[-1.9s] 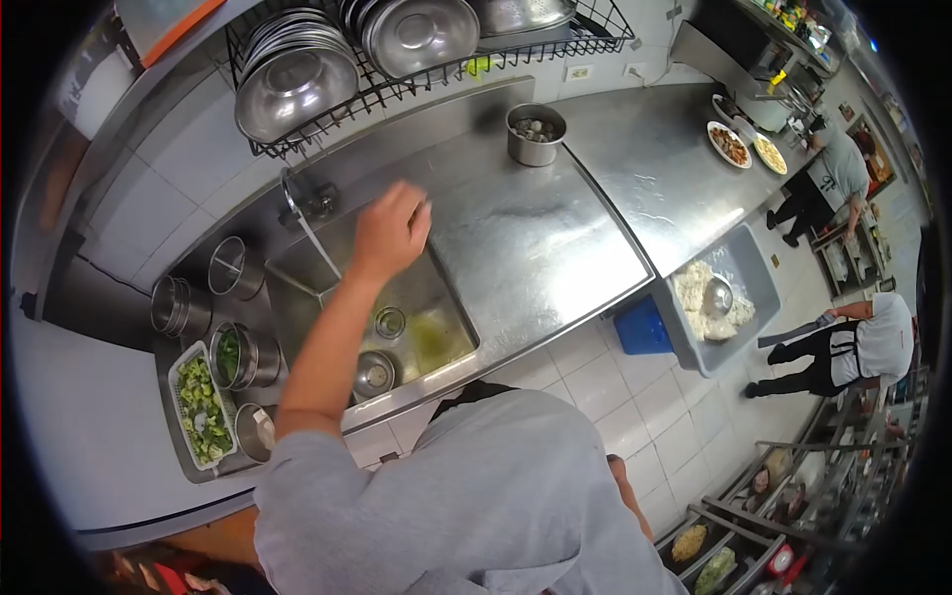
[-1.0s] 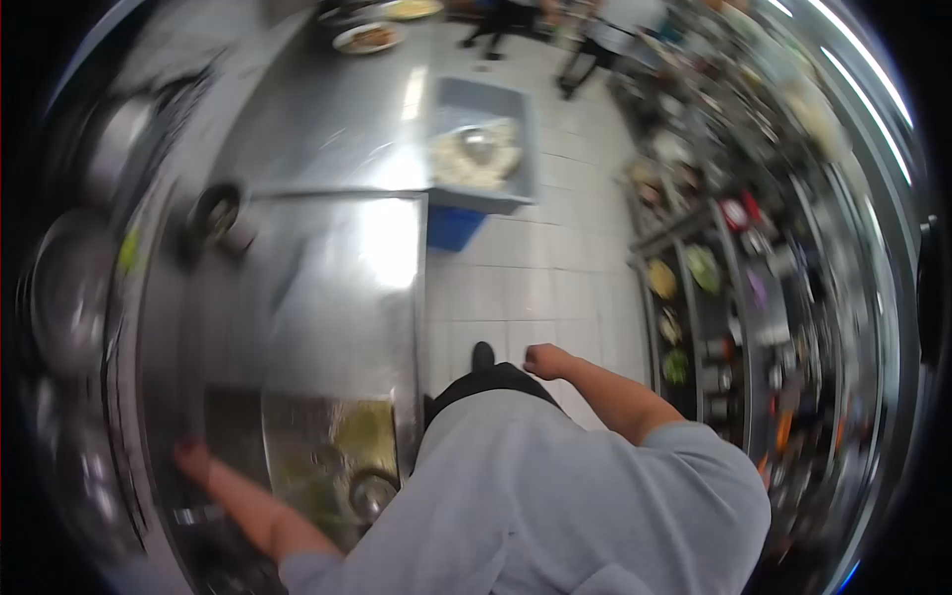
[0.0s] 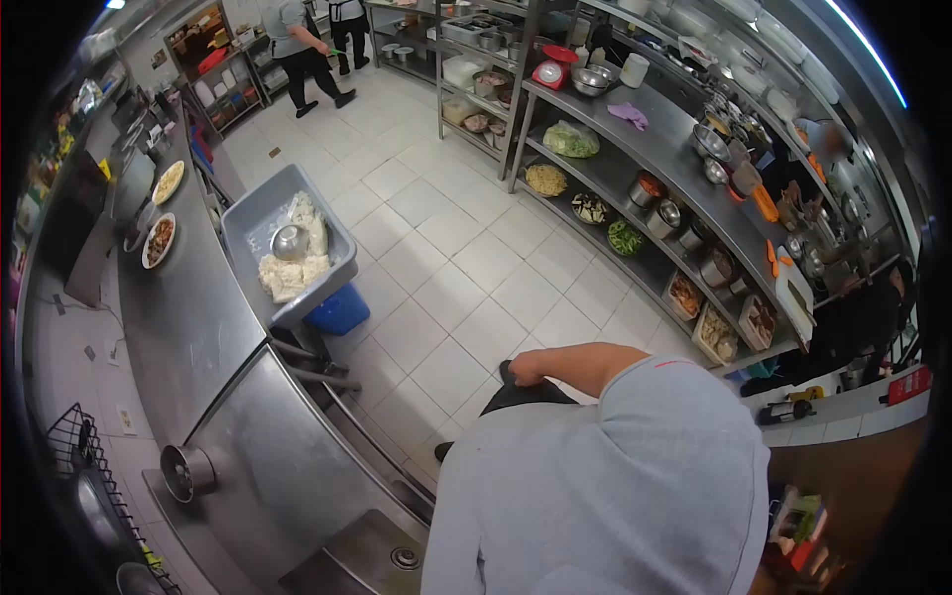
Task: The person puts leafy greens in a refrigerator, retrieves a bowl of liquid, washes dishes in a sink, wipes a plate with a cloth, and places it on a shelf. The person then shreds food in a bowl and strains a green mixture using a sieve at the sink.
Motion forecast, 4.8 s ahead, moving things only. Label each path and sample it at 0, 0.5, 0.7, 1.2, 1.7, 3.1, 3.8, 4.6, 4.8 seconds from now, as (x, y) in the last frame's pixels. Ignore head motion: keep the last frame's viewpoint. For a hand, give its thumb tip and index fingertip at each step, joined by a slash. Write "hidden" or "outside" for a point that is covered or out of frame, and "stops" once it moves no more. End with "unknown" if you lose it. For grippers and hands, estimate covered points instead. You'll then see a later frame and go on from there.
left hand: (321, 593)/(311, 591) (345, 446)/(308, 460) (384, 377)/(350, 375) (442, 293)/(428, 286) (491, 147)/(489, 149) (480, 202)/(474, 207) (501, 185)/(497, 190) stops
right hand: (518, 382)/(520, 377) (548, 316)/(549, 316) (586, 301)/(586, 303) (596, 305)/(600, 311) (587, 249)/(586, 255) (598, 240)/(597, 244) (602, 242)/(602, 252) (598, 237)/(600, 246) (600, 233)/(602, 242)

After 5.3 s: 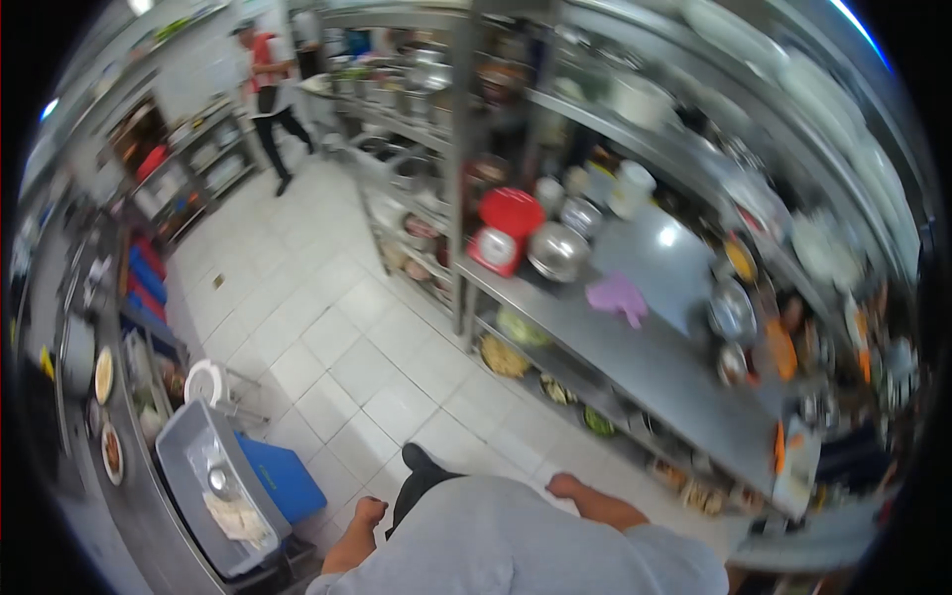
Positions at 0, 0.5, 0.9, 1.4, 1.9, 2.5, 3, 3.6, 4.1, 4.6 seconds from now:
left hand: (387, 503)/(385, 505) (323, 416)/(321, 418) (328, 411)/(328, 418) (313, 343)/(315, 353) (279, 282)/(281, 289) (291, 278)/(295, 288) (252, 247)/(254, 254) (226, 193)/(227, 196) (263, 162)/(262, 166) (305, 99)/(306, 100)
right hand: (542, 488)/(551, 490) (443, 394)/(452, 396) (420, 332)/(432, 345) (362, 271)/(370, 278) (337, 235)/(351, 242) (296, 195)/(302, 195) (292, 195)/(298, 199) (292, 163)/(297, 167) (308, 151)/(311, 156) (318, 130)/(319, 135)

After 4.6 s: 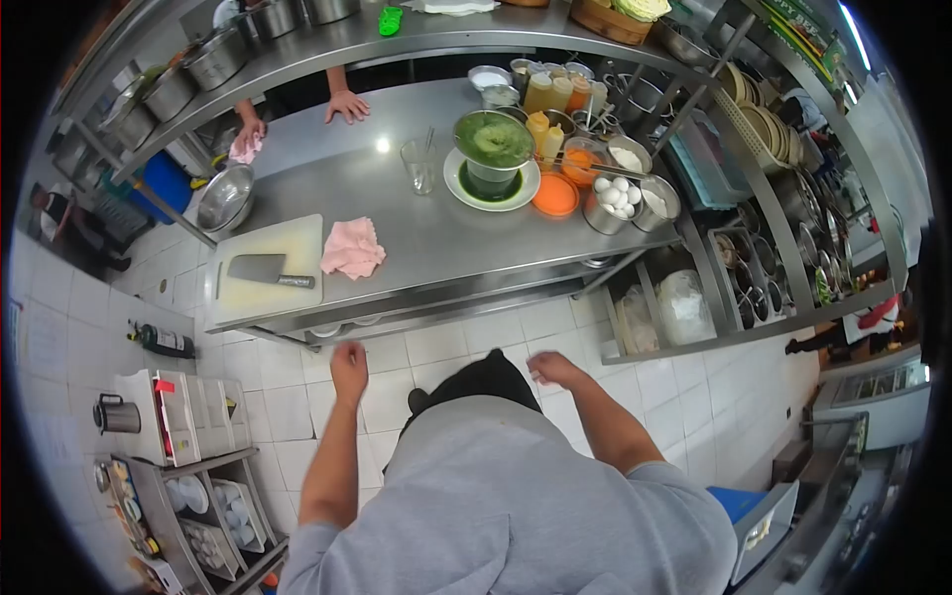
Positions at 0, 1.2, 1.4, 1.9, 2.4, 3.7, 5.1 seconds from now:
left hand: (360, 349)/(359, 347) (373, 244)/(358, 228) unknown
right hand: (530, 364)/(527, 365) (607, 138)/(591, 139) (614, 131)/(596, 131) (616, 139)/(598, 137) (604, 155)/(590, 153) (614, 150)/(598, 146) (540, 257)/(556, 234)

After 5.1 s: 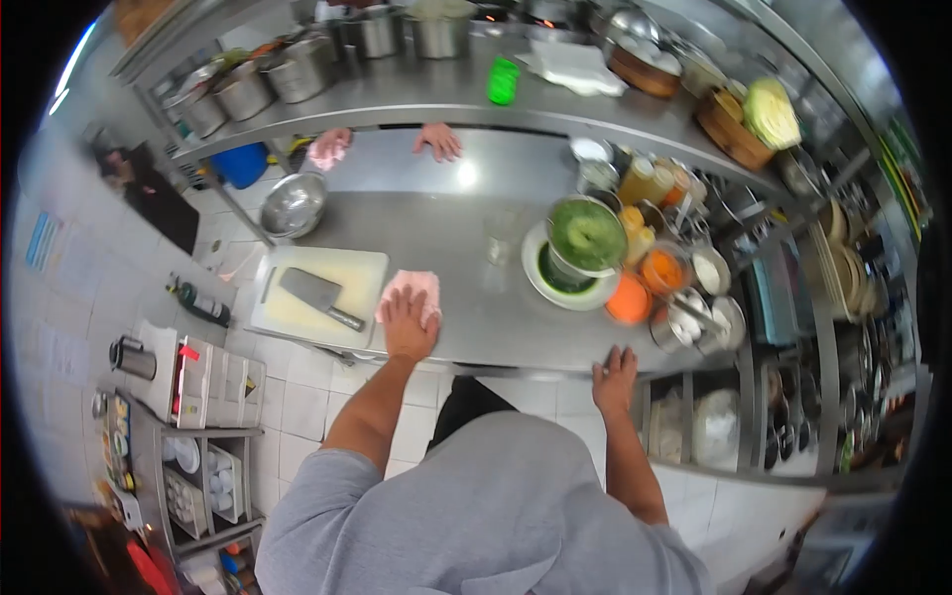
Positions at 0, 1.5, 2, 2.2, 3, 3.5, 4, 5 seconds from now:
metal sieve with green puree: (586, 235) (571, 253) (560, 289) (570, 310) (717, 504) (755, 577) (782, 593) hidden
white deep plate: (567, 272) (558, 297) (543, 327) (550, 346) (685, 528) (729, 590) outside outside
clear plastic container: (570, 269) (557, 292) hidden hidden hidden hidden hidden hidden
left hand: (434, 315)/(422, 292) (526, 295)/(531, 282) (503, 323)/(515, 306) (510, 338)/(522, 323) (656, 501)/(669, 488) (726, 561)/(731, 558) (765, 579)/(767, 577) (802, 586)/(799, 589)
right hand: (597, 367)/(619, 347) (566, 372)/(570, 369) (561, 365)/(566, 356) (565, 385)/(571, 376) (666, 555)/(675, 544) outside outside outside

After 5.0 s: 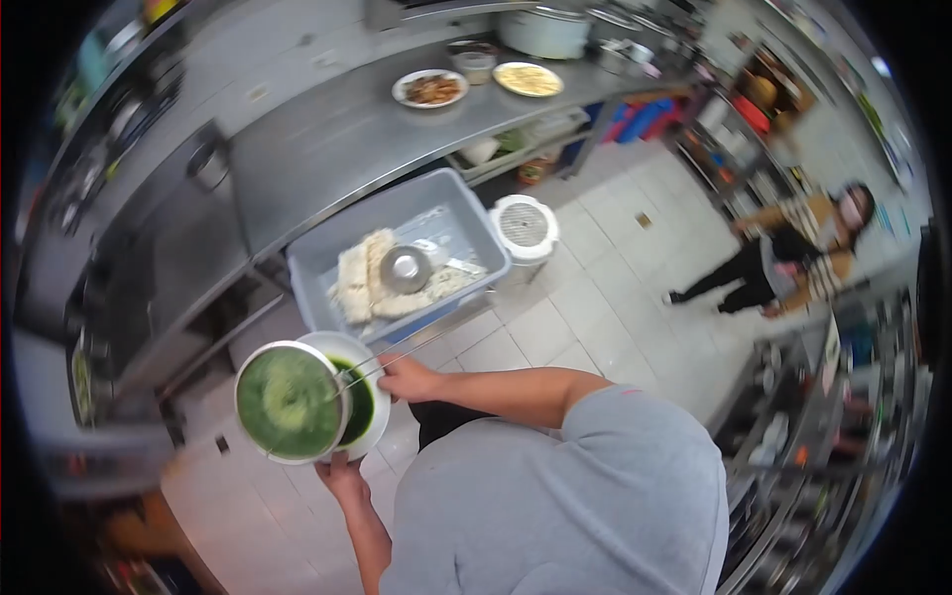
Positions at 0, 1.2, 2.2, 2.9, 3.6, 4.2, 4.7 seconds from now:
metal sieve with green puree: (292, 400) (158, 289) (162, 241) (123, 233) (120, 224) (108, 224) (109, 234)
white deep plate: (345, 397) (165, 309) (155, 262) (108, 251) stops
clear plastic container: hidden hidden (165, 268) (122, 256) (133, 256) (115, 254) (125, 262)
left hand: (343, 449)/(320, 433) (169, 340)/(172, 323) (160, 281)/(165, 273) (143, 288)/(147, 287) (141, 245)/(149, 246) (116, 249)/(123, 250) (121, 263)/(125, 266)
right hand: (380, 382)/(364, 374) (202, 323)/(202, 311) (188, 268)/(195, 265) (128, 261)/(133, 240) (127, 263)/(130, 267) (119, 256)/(123, 258) (118, 258)/(122, 261)

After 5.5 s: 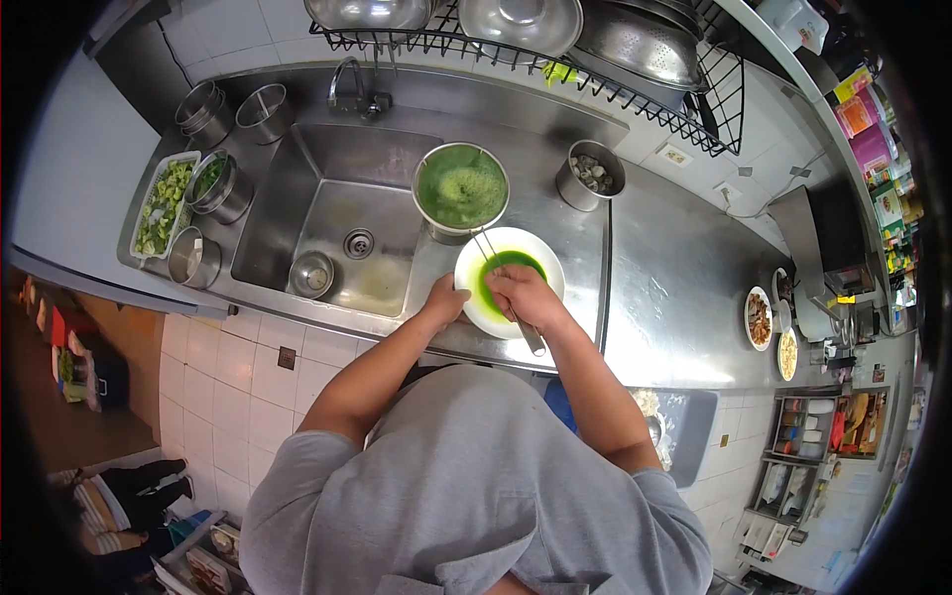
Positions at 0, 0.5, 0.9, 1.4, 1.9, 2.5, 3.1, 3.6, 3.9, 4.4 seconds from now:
white deep plate: (507, 280) (440, 294) (371, 267) (402, 192) (431, 163) (448, 160) (495, 148) (381, 193) (370, 221) (344, 222)
left hand: (469, 293)/(470, 280) (398, 318)/(401, 304) (313, 297)/(317, 281) (322, 215)/(327, 202) (336, 171)/(341, 163) (340, 148)/(340, 140) (348, 156)/(346, 142) (318, 241)/(319, 232) (316, 269)/(317, 259) (310, 271)/(315, 261)
right hand: (491, 277)/(491, 291) (499, 279)/(494, 282) (495, 277)/(494, 286) (497, 274)/(495, 282) (496, 274)/(499, 288) (492, 280)/(497, 294) (493, 277)/(498, 290) (512, 267)/(495, 282) (531, 277)/(515, 290) (526, 343)/(545, 310)

